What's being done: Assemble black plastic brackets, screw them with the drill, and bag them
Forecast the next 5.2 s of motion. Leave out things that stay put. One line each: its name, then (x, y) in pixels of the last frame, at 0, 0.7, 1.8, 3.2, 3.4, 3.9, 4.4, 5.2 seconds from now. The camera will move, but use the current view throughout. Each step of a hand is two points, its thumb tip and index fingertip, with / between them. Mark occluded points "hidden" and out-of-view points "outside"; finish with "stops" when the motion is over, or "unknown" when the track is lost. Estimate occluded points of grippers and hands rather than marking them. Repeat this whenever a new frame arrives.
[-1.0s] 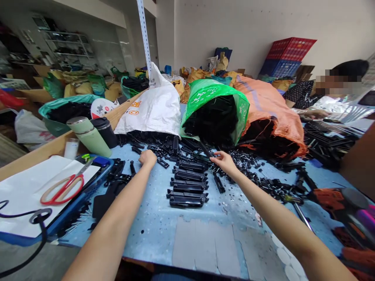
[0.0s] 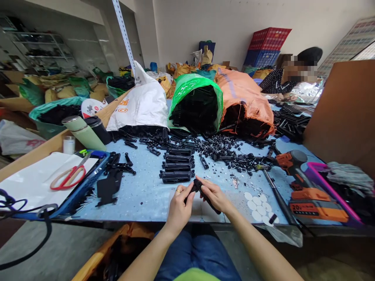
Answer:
black plastic bracket housing: (207, 197) (199, 202) (194, 198) (203, 198) (203, 198) (201, 197) (201, 197) (206, 197)
short black link arm: (190, 192) (188, 190) hidden (196, 210) (196, 210) (194, 209) (194, 208) (196, 212)
long black forked arm: hidden hidden (214, 178) (223, 207) (227, 206) stops
left hand: (193, 192)/(195, 182) (197, 204)/(210, 196) (201, 201)/(205, 193) (216, 159)/(218, 158) (217, 161)/(217, 161) (187, 188)/(186, 190) (189, 189)/(188, 192) (205, 202)/(206, 192)
right hand: (202, 187)/(195, 177) (224, 166)/(222, 160) (221, 182)/(219, 180) (228, 196)/(227, 193) (233, 169)/(232, 167) (228, 170)/(226, 168) (218, 190)/(220, 193) (221, 213)/(216, 197)

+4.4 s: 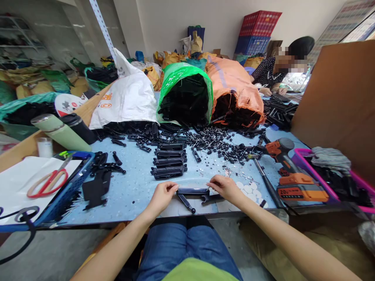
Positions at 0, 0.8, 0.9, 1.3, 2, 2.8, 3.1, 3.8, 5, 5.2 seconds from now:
orange cordless drill: (284, 158) (284, 158) (284, 158) (284, 158) (284, 158) (284, 158) (284, 158) hidden (162, 148) (160, 154)
black plastic bracket housing: (193, 191) (198, 191) (194, 193) (188, 195) (209, 222) (164, 185) (165, 199) stops
long black forked arm: (217, 197) (220, 196) (218, 199) (224, 197) (219, 226) hidden hidden hidden hidden hidden
left hand: (180, 185)/(180, 188) (196, 197)/(197, 187) (195, 203)/(194, 201) (188, 202)/(186, 208) (203, 213)/(195, 212) (178, 177)/(171, 163) (182, 148)/(176, 144) (186, 162)/(177, 152) (185, 170)/(176, 159) (184, 184)/(174, 169)
right hand: (209, 184)/(212, 186) (214, 205)/(208, 190) (208, 204)/(202, 190) (182, 198)/(175, 189) (224, 221)/(228, 213) unknown

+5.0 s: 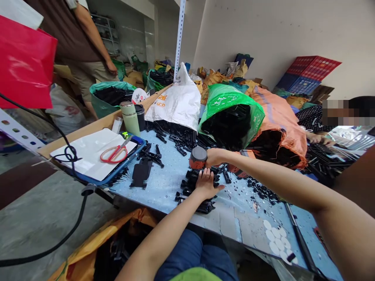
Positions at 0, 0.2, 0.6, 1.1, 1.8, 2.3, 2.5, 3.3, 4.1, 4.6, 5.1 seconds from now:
orange cordless drill: (210, 159) (208, 164) (204, 175) (220, 169) (241, 162) (240, 163) (240, 167) (238, 180) (238, 202) (319, 209) (338, 221)
left hand: (224, 186)/(212, 172) (221, 199)/(210, 180) (222, 201)/(211, 182) (222, 201)/(212, 182) (211, 176)/(210, 165) (209, 175)/(210, 166) (209, 176)/(210, 166) (216, 210)/(210, 185) (211, 216)/(210, 193) (211, 213)/(209, 190) (205, 208)/(205, 192)
right hand: (210, 166)/(209, 166) (209, 173)/(208, 172) (206, 184)/(206, 183) unknown

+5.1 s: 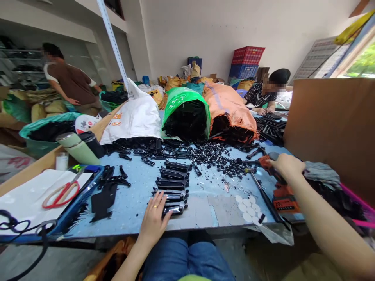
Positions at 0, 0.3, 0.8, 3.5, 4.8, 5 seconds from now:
black plastic bracket housing: (170, 209) (166, 211) (159, 255) hidden hidden hidden
bunch of assembled black brackets: (173, 178) (173, 177) (154, 220) hidden hidden hidden
black plastic bracket housing: hidden hidden hidden hidden (189, 178) (186, 186)
short black link arm: hidden hidden hidden (124, 169) (172, 189) (169, 196)
left hand: (170, 210)/(168, 195) (156, 224)/(156, 230) (140, 243)/(148, 233) (129, 155)/(125, 154) (173, 190)/(175, 186) (169, 195)/(170, 191)
right hand: (259, 159)/(270, 162) (176, 167)/(178, 158) (153, 203)/(153, 193) unknown

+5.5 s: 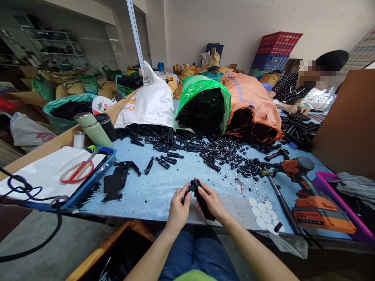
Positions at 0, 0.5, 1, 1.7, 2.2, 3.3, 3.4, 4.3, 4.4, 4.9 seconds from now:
black plastic bracket housing: (203, 201) (206, 200) (204, 198) (203, 200) (209, 199) (267, 234) (238, 234) (298, 176) (255, 174) (213, 184)
short black link arm: (187, 193) (191, 194) (192, 196) (194, 197) (197, 200) (191, 205) (223, 234) (169, 166) hidden hidden
left hand: (190, 193)/(190, 184) (194, 193)/(198, 183) (196, 199)/(199, 184) (194, 188)/(191, 184) (199, 206)/(203, 193) (192, 209)/(192, 208) (214, 228)/(210, 232) (174, 169)/(172, 162) (168, 158)/(167, 154) (182, 160)/(180, 158)
right hand: (199, 187)/(195, 178) (204, 201)/(199, 186) (203, 203)/(202, 184) (217, 177)/(216, 166) (217, 202)/(210, 188) (278, 259)/(262, 234) (266, 264)/(254, 231) (292, 180)/(306, 168) (255, 180)/(261, 165) (211, 173)/(207, 169)

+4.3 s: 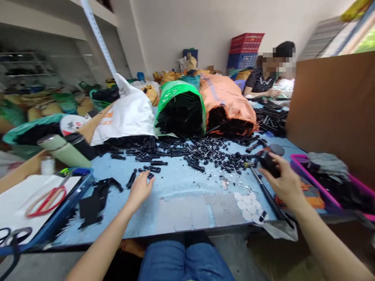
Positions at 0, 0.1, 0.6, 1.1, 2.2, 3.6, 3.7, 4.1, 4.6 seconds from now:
black plastic bracket housing: (269, 163) (233, 168) (197, 186) (194, 198) (189, 187) (182, 191) (182, 191) (183, 196) (178, 205)
short black link arm: hidden hidden (160, 167) (177, 193) (177, 182) (169, 191) (169, 191) (175, 216) (176, 226)
long black forked arm: hidden hidden hidden hidden hidden (227, 135) (229, 142) (206, 178) (210, 211)
left hand: (155, 178)/(153, 171) (148, 168)/(148, 163) (162, 167)/(160, 166) (177, 190)/(177, 182) (174, 180)/(180, 171) unknown
right hand: (261, 169)/(271, 155) (229, 175)/(233, 160) (188, 176)/(187, 172) (188, 187)/(185, 178) (182, 189)/(183, 172) (227, 142)/(233, 139) (228, 144)/(232, 142) (209, 181)/(215, 179) (218, 209)/(207, 201)

